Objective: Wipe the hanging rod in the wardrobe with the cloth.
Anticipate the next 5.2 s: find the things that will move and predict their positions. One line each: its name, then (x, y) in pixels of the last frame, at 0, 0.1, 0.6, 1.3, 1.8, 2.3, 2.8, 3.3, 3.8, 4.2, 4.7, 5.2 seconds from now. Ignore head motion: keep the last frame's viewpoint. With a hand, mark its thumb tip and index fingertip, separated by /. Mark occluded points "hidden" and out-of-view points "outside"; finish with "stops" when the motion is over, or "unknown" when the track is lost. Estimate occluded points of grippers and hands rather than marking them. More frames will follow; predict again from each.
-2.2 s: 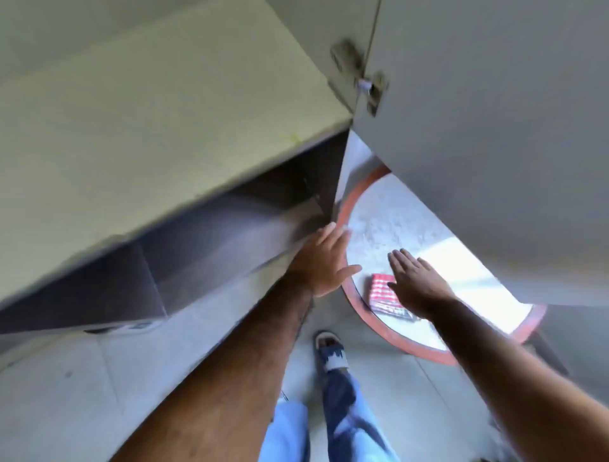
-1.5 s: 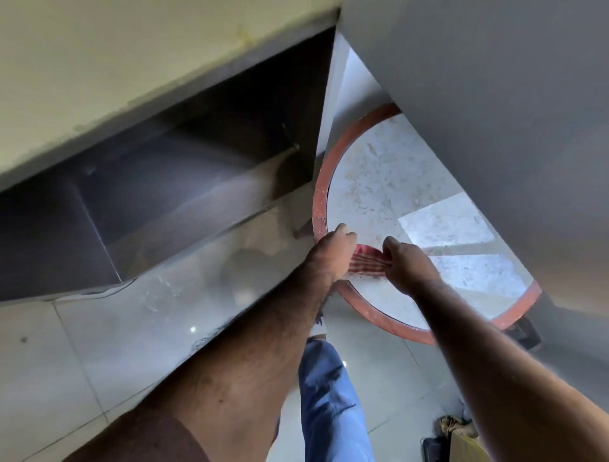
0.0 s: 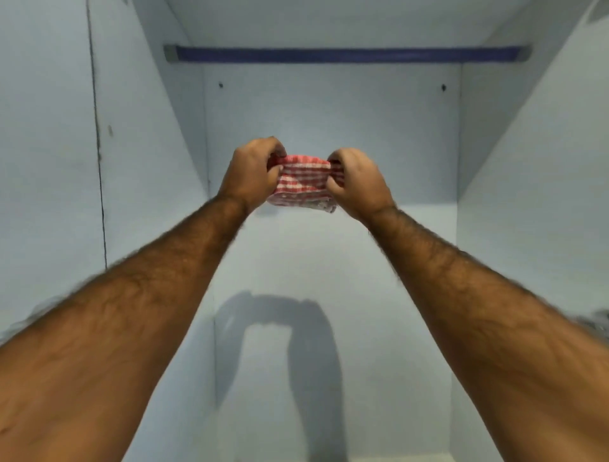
red and white checkered cloth: (304, 182) (296, 141) (259, 26) (256, 60) (273, 61) (341, 63) (391, 64) (494, 59) (474, 63) (385, 66) (370, 66) (283, 68)
left hand: (275, 168)/(280, 160) (265, 123)/(268, 115) outside (211, 36)/(212, 65) (219, 48)/(204, 47) (244, 51)/(229, 37) (340, 61)/(309, 58) (337, 60)/(308, 52) (339, 64)/(308, 48) (338, 62)/(308, 54) (231, 35)/(207, 32) (222, 36)/(209, 64)
right hand: (333, 178)/(334, 166) (327, 136)/(327, 123) outside (231, 70)/(238, 70) (250, 55)/(258, 50) (323, 55)/(327, 47) (371, 53)/(372, 51) (484, 47)/(483, 51) (466, 50)/(467, 45) (367, 59)/(373, 43) (353, 56)/(360, 42) (263, 62)/(272, 40)

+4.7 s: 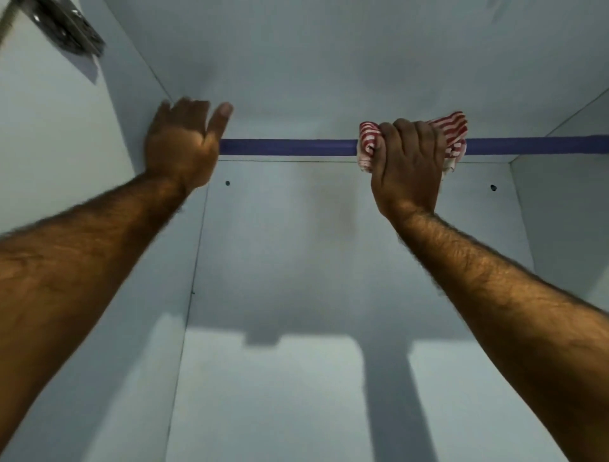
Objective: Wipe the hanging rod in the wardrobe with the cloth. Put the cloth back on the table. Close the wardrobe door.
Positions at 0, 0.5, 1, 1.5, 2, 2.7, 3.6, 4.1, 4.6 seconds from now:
red and white checkered cloth: (412, 144) (285, 147) (245, 138) (213, 126) hidden hidden hidden hidden hidden
left hand: (225, 114)/(205, 118) (218, 119)/(206, 152) (221, 124)/(219, 139) (223, 146)/(226, 149) outside unknown
right hand: (383, 140)/(391, 128) (267, 147)/(281, 126) (228, 137)/(244, 91) (294, 171)/(308, 177) outside unknown

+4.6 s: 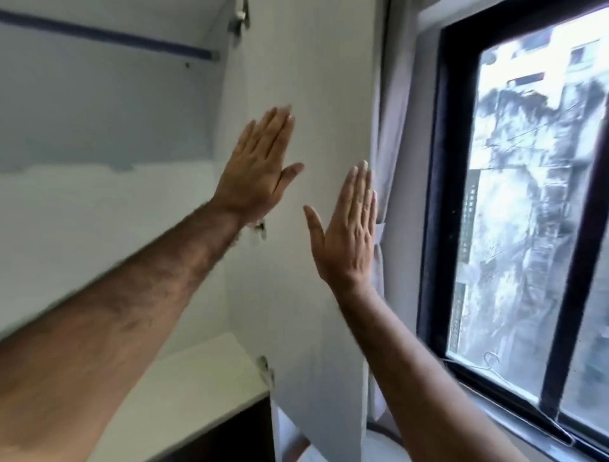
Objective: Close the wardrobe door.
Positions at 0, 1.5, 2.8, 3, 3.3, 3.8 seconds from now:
brown wardrobe door with lock: (314, 219) (172, 182) (19, 167) stops
left hand: (302, 163)/(289, 117) (95, 192)/(93, 150) unknown
right hand: (312, 204)/(359, 174) (92, 268)/(106, 227) unknown

